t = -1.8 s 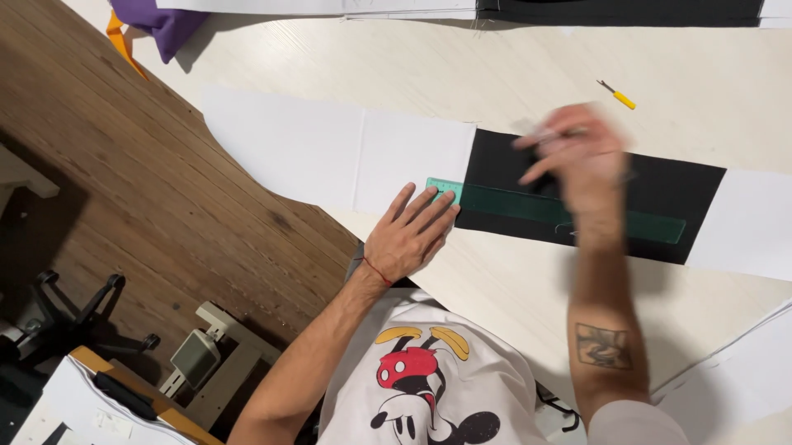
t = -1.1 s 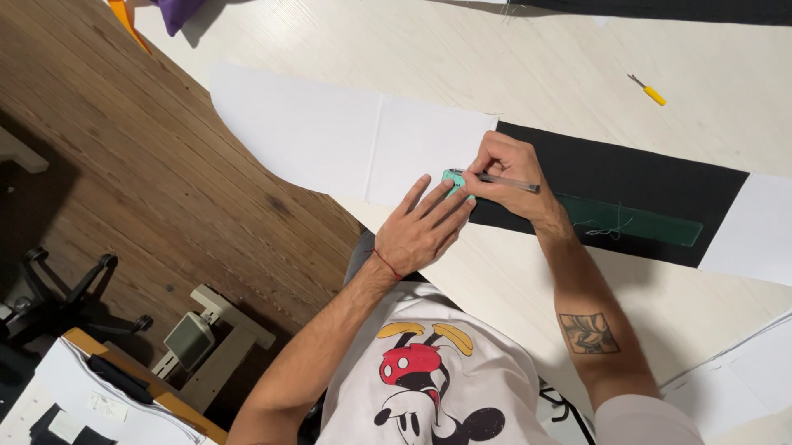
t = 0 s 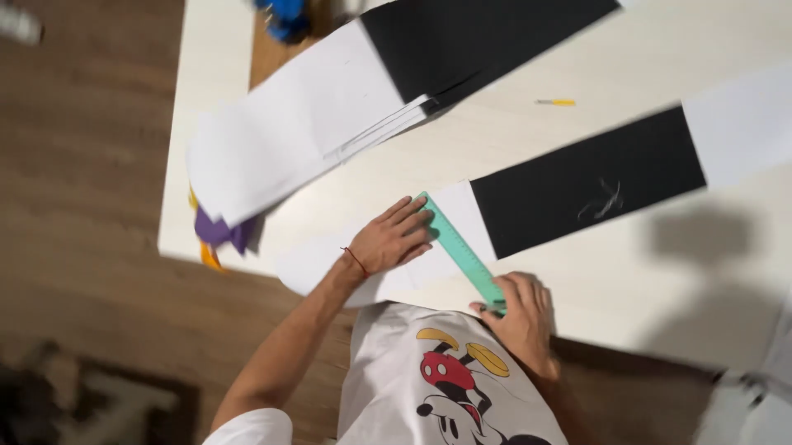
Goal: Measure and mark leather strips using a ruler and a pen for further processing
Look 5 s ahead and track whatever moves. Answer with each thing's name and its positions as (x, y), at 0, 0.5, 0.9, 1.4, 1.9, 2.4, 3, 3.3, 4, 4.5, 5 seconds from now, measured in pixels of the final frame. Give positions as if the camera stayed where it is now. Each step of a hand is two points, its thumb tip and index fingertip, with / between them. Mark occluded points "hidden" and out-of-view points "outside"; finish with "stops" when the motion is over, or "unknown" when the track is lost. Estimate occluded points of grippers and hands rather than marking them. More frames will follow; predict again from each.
green transparent ruler: (488, 287) (461, 287) (466, 285) stops
clear ballpoint pen: (495, 309) (463, 320) (463, 322) (464, 322) (463, 321) (465, 317) (465, 319) (466, 321) (516, 326) (482, 274) (481, 272)
left hand: (435, 247)/(427, 234) (415, 241)/(430, 222) (418, 239)/(437, 220) (418, 238)/(437, 223) (417, 237)/(436, 221) (416, 236)/(435, 219) (416, 236)/(435, 220) (416, 237)/(434, 220) (417, 244)/(440, 221) stops
right hand: (473, 305)/(494, 279) (447, 295)/(471, 294) (453, 293)/(475, 293) (458, 294)/(479, 293) (458, 294)/(478, 291) (459, 291)/(479, 289) (460, 293)/(479, 291) (459, 293)/(478, 290) (532, 316)/(504, 289) (464, 249)/(472, 249) (466, 249)/(471, 249)

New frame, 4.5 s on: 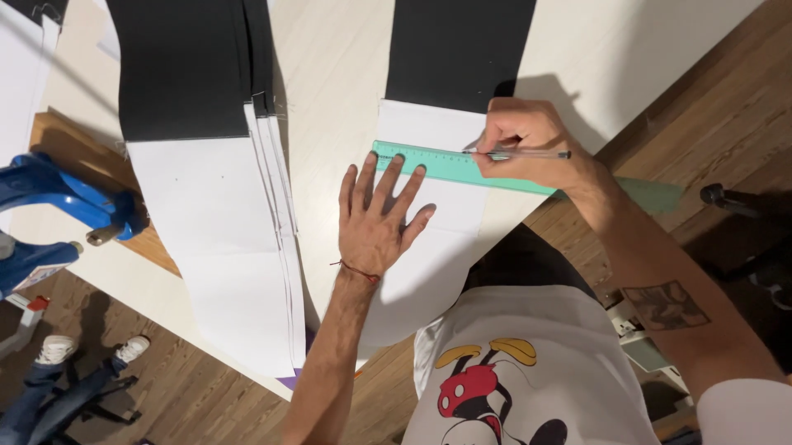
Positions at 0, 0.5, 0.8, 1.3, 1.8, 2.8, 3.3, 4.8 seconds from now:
green transparent ruler: (526, 182) (515, 182) (516, 182) (521, 185) (511, 187) (485, 192) (536, 242) outside
clear ballpoint pen: (520, 153) (511, 155) (512, 154) (515, 157) (477, 147) (450, 154) (581, 210) outside
left hand: (437, 206)/(426, 168) (436, 207)/(425, 168) (436, 207)/(426, 169) (437, 208)/(427, 168) (438, 207)/(428, 169) (438, 208)/(428, 169) (412, 231)/(413, 210) (459, 212)/(402, 226)
right hand: (474, 157)/(480, 148) (476, 154)/(480, 149) (476, 155)/(481, 149) (476, 154)/(482, 148) (442, 149)/(448, 140) (433, 147)/(438, 142) (552, 160)/(546, 147) outside

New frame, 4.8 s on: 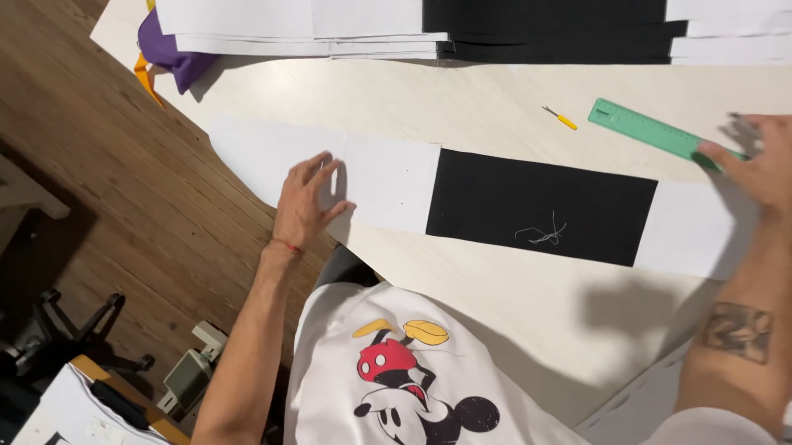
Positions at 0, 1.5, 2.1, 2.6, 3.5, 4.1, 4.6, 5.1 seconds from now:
green transparent ruler: (687, 146) (661, 118) (661, 118) (661, 118) (661, 118) (661, 118) (661, 118) hidden
clear ballpoint pen: (746, 124) (670, 66) hidden hidden hidden hidden hidden hidden
yellow seam ripper: (562, 119) (440, 204) (438, 209) (437, 210) (429, 199) (427, 195) (424, 192) (419, 198)
left hand: (353, 206)/(341, 161) (416, 179)/(423, 159) (411, 171)/(416, 160) (413, 172)/(406, 157) (412, 170)/(411, 156) (409, 172)/(415, 155) (411, 174)/(413, 158) (413, 177)/(417, 162)
right hand: (704, 147)/(746, 117) (420, 187)/(421, 193) (424, 186)/(425, 197) (423, 186)/(425, 198) (416, 194)/(421, 203) (417, 191)/(419, 198) (416, 189)/(419, 199) (403, 185)/(395, 201)

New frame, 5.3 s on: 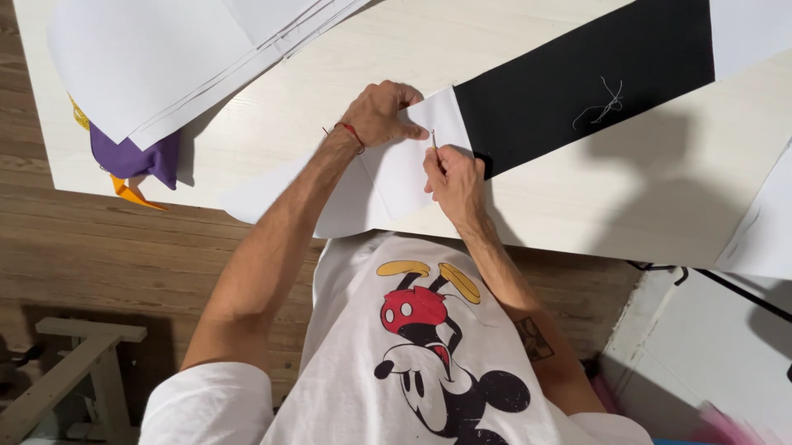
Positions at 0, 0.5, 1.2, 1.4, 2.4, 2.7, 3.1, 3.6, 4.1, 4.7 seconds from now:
yellow seam ripper: (437, 152) (444, 147) (447, 121) (447, 121) (477, 178) (481, 181) (473, 180) (470, 186) (468, 188) (464, 189)
left hand: (425, 139)/(420, 123) (427, 140)/(420, 124) (423, 133)/(425, 117) (423, 133)/(423, 120) (413, 147)/(406, 121) (425, 181)/(406, 166) (427, 175)/(401, 177) (422, 179)/(402, 182) (419, 181)/(401, 185) (435, 183)/(408, 180)
right hand: (428, 154)/(426, 177) (439, 153)/(436, 163) (451, 119)/(440, 122) (450, 118)/(438, 120) (471, 171)/(468, 184) (470, 172)/(468, 186) (465, 175)/(467, 183) (461, 181)/(467, 187) (460, 181)/(465, 188) (453, 184)/(463, 190)

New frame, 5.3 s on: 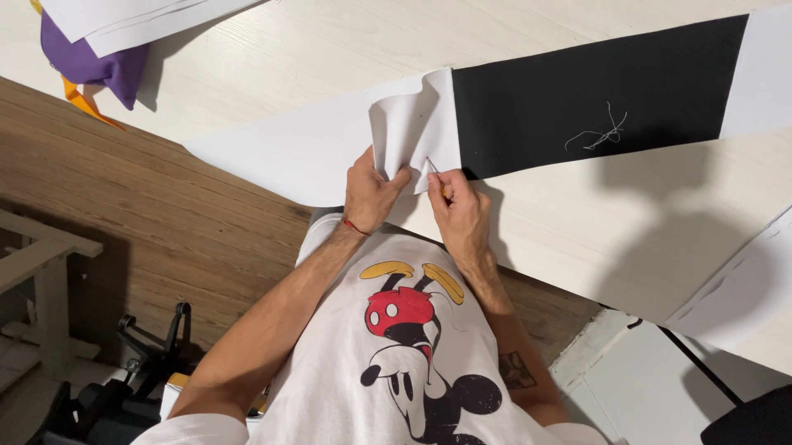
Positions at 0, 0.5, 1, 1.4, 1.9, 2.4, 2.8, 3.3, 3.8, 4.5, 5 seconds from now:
yellow seam ripper: (441, 180) (438, 182) (437, 177) (434, 178) (430, 180) (430, 176) (438, 179) (449, 160) (448, 158) (556, 162) (788, 100)
black and white leather strip: (595, 100) (596, 101) (598, 101) (599, 101) (596, 104) (596, 108) (597, 106) (596, 102) (593, 103) (596, 102) (577, 112)
left hand: (409, 170)/(394, 162) (425, 167)/(403, 149) (426, 167)/(404, 149) (425, 167)/(404, 152) (419, 167)/(405, 175) (418, 165)/(404, 175) (418, 164)/(402, 172) (417, 162)/(400, 170) (416, 163)/(401, 169) (379, 171)/(363, 162) (328, 178)/(296, 129)
right hand: (432, 181)/(437, 191) (431, 183)/(435, 186) (431, 178)/(436, 183) (427, 176)/(433, 192) (419, 176)/(416, 203) (421, 172)/(415, 199) (430, 177)/(427, 188) (444, 158)/(438, 160) (440, 159)/(432, 157) (562, 165)/(545, 175) (716, 127)/(776, 95)

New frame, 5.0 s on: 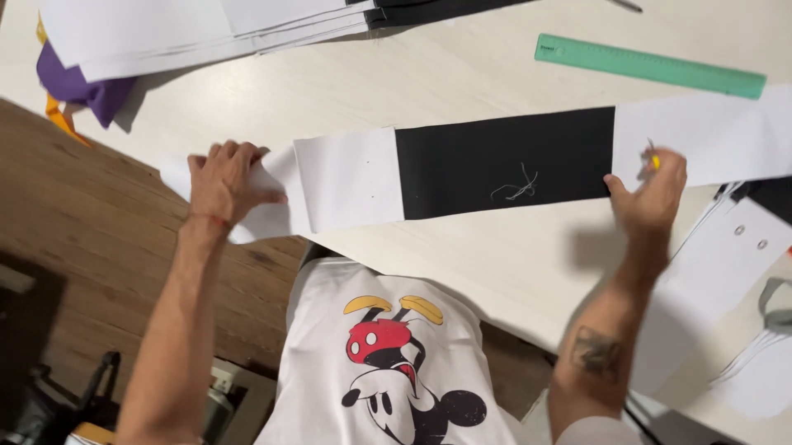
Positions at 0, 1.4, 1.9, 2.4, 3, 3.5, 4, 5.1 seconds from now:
green transparent ruler: (648, 67) (648, 67) (648, 67) (652, 126) (661, 147) (664, 197) (725, 309) (740, 313)
clear ballpoint pen: (622, 4) (622, 4) (622, 4) (622, 4) (524, 204) (472, 167) (522, 204) (707, 330)
yellow seam ripper: (655, 158) hidden outside (580, 149) (617, 232) (664, 311) (709, 375) hidden
black and white leather strip: (507, 163) outside outside outside stops
left hand: (286, 201)/(261, 155) outside outside outside (496, 211)/(510, 202) (465, 181)/(463, 175) (530, 244)/(539, 222) (621, 356)/(622, 344)

